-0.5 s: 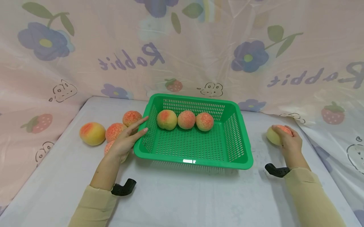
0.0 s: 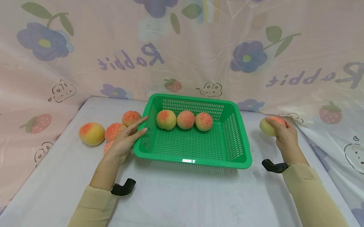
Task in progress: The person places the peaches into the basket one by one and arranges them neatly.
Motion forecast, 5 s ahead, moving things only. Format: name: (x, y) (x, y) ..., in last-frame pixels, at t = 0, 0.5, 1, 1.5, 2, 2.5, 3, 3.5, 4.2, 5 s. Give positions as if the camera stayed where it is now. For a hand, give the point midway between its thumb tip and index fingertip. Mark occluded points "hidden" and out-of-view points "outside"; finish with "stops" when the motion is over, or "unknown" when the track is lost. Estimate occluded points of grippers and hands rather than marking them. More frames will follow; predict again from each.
pale yellow peach with red blush: (272, 126) (265, 117) (254, 106) (237, 105) (225, 108) (221, 113) (220, 114) (221, 114) (221, 124) (219, 147)
right hand: (274, 117) (268, 108) (256, 97) (238, 95) (226, 100) (220, 104) (219, 106) (220, 106) (223, 106) (218, 109)

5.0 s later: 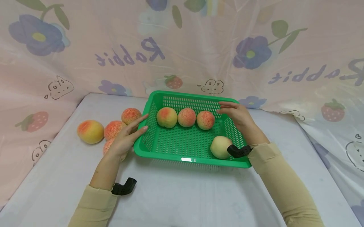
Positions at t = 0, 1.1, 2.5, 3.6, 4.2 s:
right hand: (220, 106) (212, 109) (242, 121) stops

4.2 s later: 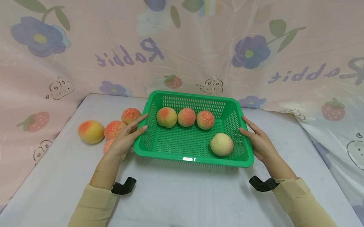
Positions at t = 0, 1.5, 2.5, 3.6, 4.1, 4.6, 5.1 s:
red-speckled pale peach: (115, 149) (115, 149) (115, 150) (112, 147) (114, 137) (123, 126) (135, 116)
left hand: (147, 120) (122, 126) (118, 146) (114, 143) (117, 134) (127, 123) (139, 111)

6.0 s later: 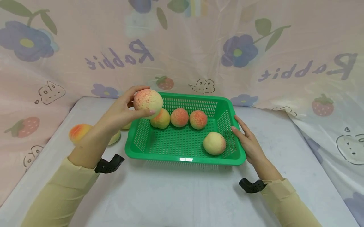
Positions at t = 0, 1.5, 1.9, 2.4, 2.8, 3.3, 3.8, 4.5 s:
red-speckled pale peach: (148, 103) (195, 103) (203, 108) (214, 116) (212, 131) stops
left hand: (153, 99) (201, 99) (209, 105) (218, 114) (218, 118) (216, 115) (213, 110) (206, 104)

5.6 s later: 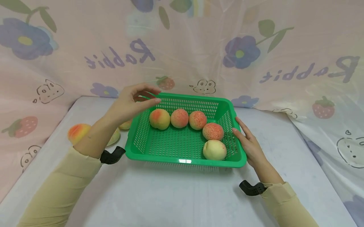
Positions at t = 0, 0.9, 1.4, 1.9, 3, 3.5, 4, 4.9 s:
orange-red speckled peach: (124, 122) (124, 122) (124, 122) (124, 122) (123, 117) (120, 109) (124, 105) (149, 111)
left hand: (160, 96) (119, 104) (119, 102) (128, 111) (127, 110) (122, 102) (128, 98) (156, 107)

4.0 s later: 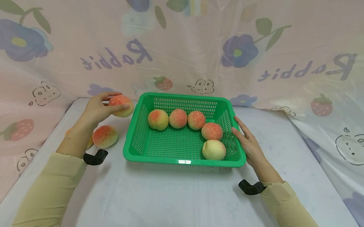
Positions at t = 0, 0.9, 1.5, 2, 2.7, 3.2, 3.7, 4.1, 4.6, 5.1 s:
orange-red speckled peach: (121, 106) (147, 112) (168, 117) (180, 122) (191, 136) stops
left hand: (125, 98) (154, 108) (175, 114) (188, 120) (199, 136) (199, 137) (198, 132) (194, 127) (184, 116) (166, 110)

